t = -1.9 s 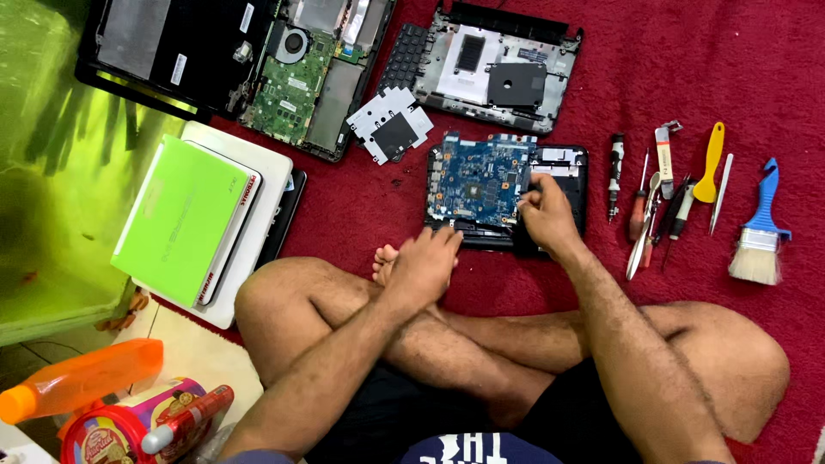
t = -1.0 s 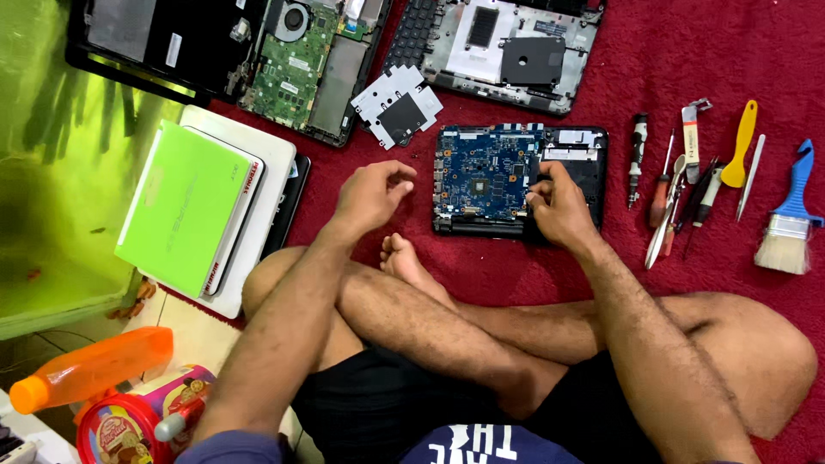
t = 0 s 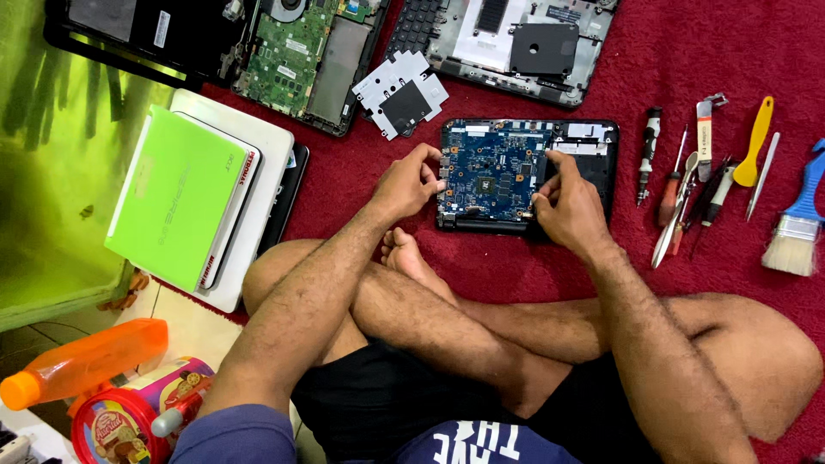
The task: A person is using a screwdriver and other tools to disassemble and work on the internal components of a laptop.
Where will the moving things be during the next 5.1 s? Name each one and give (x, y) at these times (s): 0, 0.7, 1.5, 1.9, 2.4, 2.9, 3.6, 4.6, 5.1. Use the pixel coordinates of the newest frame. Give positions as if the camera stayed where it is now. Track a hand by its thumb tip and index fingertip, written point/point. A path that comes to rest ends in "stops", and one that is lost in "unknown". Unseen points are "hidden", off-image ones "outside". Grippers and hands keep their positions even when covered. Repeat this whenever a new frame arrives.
left hand: (442, 188)/(441, 158) (440, 195)/(438, 160) (442, 179)/(439, 161) (438, 172)/(441, 162) (443, 194)/(439, 165) (446, 174)/(439, 164) (445, 162)/(444, 168) (520, 182)/(531, 148) (522, 183)/(537, 148)
right hand: (538, 198)/(546, 157) (531, 197)/(546, 148) (531, 193)/(546, 144) (534, 197)/(547, 149) (533, 198)/(546, 153) (531, 196)/(544, 152) (530, 193)/(543, 148) (543, 214)/(547, 187) (541, 226)/(545, 214)

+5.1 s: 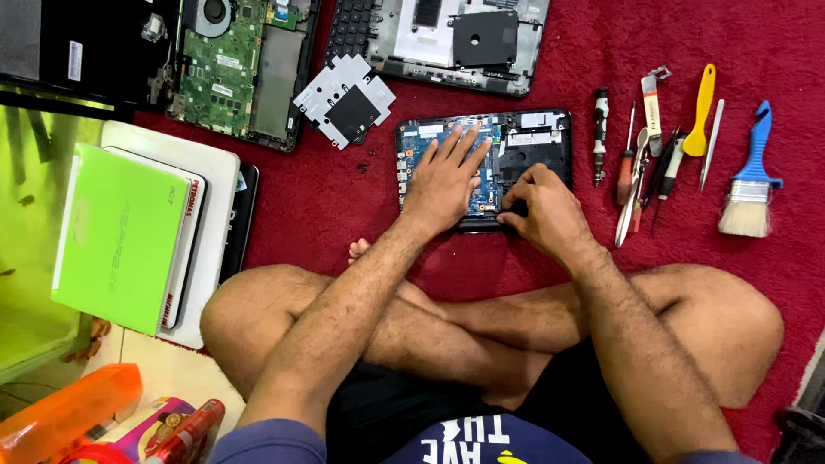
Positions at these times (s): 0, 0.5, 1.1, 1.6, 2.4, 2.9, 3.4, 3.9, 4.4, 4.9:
left hand: (479, 180)/(490, 143) (470, 196)/(485, 176) (481, 212)/(483, 208) (483, 218)/(482, 211) stops

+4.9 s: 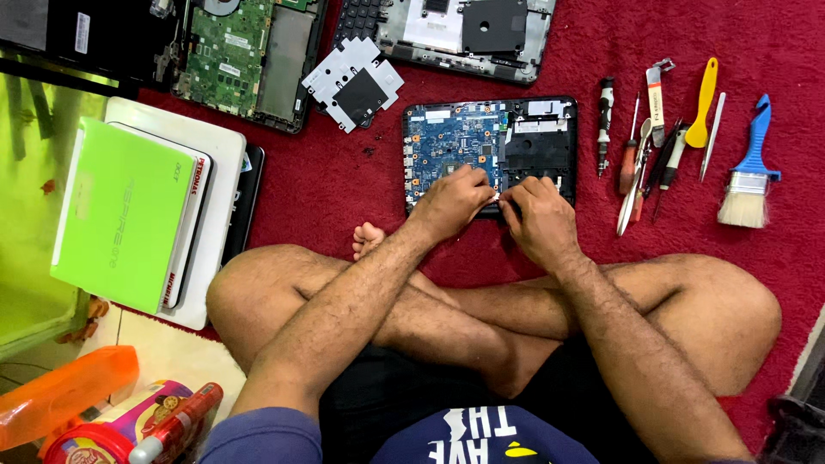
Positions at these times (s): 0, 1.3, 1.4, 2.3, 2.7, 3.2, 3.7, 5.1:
left hand: (490, 200)/(485, 201) (490, 195)/(478, 201) (492, 196)/(481, 199) (500, 212)/(498, 211) (498, 208)/(496, 210) (499, 208)/(495, 210) (413, 196)/(418, 192) (434, 201)/(432, 197)
right hand: (503, 204)/(506, 203) (504, 195)/(508, 202) (504, 195)/(507, 201) (517, 209)/(518, 206) (520, 207)/(514, 205) (518, 206)/(514, 202) (451, 200)/(451, 202) (451, 202)/(448, 206)

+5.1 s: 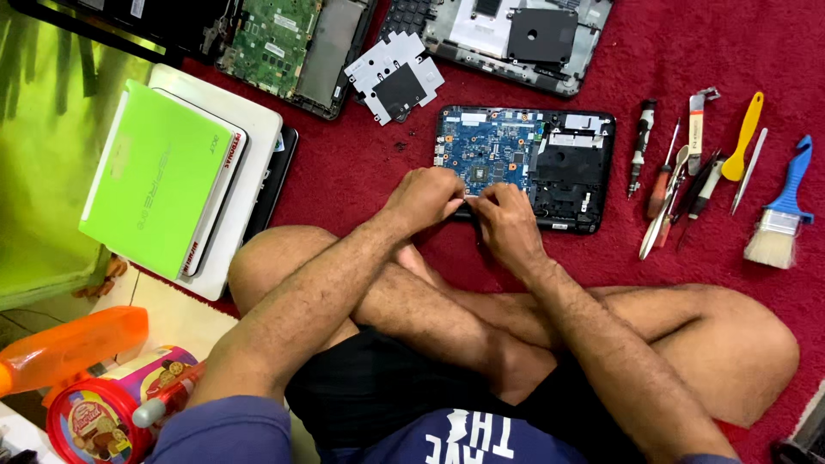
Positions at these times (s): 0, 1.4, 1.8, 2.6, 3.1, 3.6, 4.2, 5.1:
black and silver precision screwdriver: (641, 146) (641, 146) (641, 146) (641, 146) (641, 146) (641, 146) (641, 146) (655, 102)
left hand: (460, 202)/(457, 198) (459, 203)/(461, 196) (458, 207)/(458, 203) (462, 205)/(456, 203) (462, 202)/(455, 204) (462, 202)/(454, 203) (472, 192)/(479, 179) (404, 136)/(404, 129)
right hand: (476, 205)/(473, 208) (478, 204)/(478, 207) (482, 203)/(475, 207) (479, 200)/(477, 203) (481, 199)/(481, 202) (478, 200)/(483, 204) (526, 178)/(526, 165) (653, 146)/(643, 111)

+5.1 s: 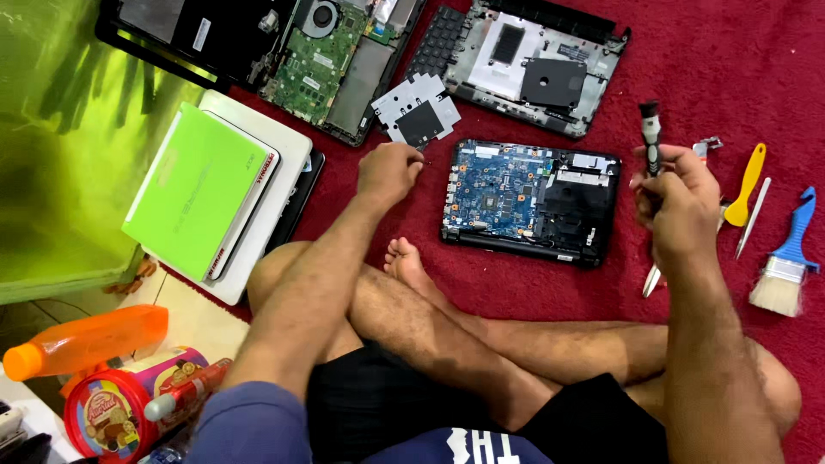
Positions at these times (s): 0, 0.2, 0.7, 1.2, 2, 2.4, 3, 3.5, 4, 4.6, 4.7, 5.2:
black and silver precision screwdriver: (652, 148) (617, 179) (624, 159) (599, 160) (591, 158) (576, 159) (578, 132) (557, 130) (550, 125) stops
left hand: (422, 165)/(422, 159) (427, 168)/(424, 165) (444, 146)/(446, 148) (518, 170)/(522, 168) (512, 162)/(520, 160) (513, 166)/(519, 164) (518, 205)/(525, 172) (520, 208)/(526, 173) (516, 203)/(525, 172) (516, 209)/(526, 172) (516, 207)/(526, 174) (439, 124)/(443, 102)
right hand: (650, 187)/(641, 155) (609, 206)/(607, 182) (601, 166)/(610, 156) (584, 158)/(652, 139) (572, 154)/(637, 138) (557, 158)/(605, 138) (560, 136)/(589, 109) (548, 138)/(559, 113) (547, 136)/(558, 133) (532, 131)/(547, 112) (541, 141)/(543, 99) (544, 136)/(550, 123)

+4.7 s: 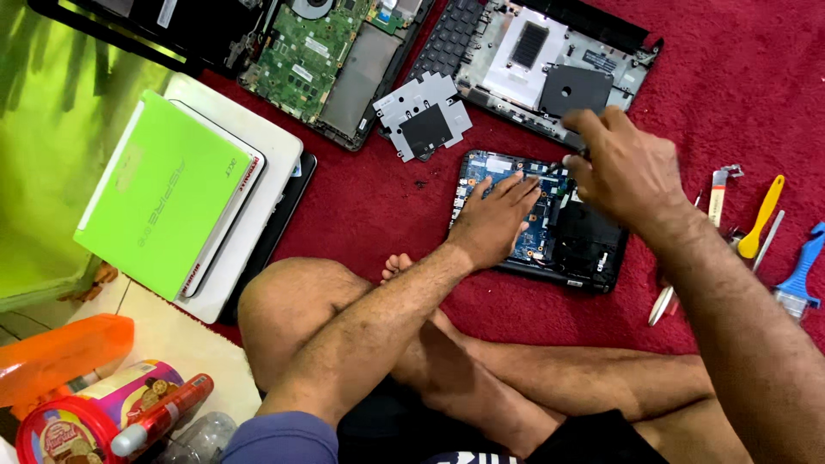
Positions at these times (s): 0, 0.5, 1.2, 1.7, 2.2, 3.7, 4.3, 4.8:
black and silver precision screwdriver: (575, 142) (574, 148) (595, 162) (612, 173) (653, 213) (589, 196) (567, 201) (568, 199)
silver metal shield plate with black patch: (421, 116) (421, 116) (433, 125) (434, 125) (456, 129) (516, 197) (495, 232) (511, 180)
left hand: (525, 226)/(538, 191) (448, 131)/(454, 107) (414, 130)/(389, 90) (417, 130)/(396, 106) (445, 138)/(456, 137) (472, 153)/(479, 172) (497, 183)/(509, 175) (469, 167)/(464, 157)
right hand: (564, 163)/(570, 117) (567, 158)/(575, 144) (565, 165)/(567, 145) (593, 181)/(605, 165) (649, 202)/(638, 204) (549, 198)/(557, 191) (535, 210)/(539, 196) (529, 218)/(546, 190)

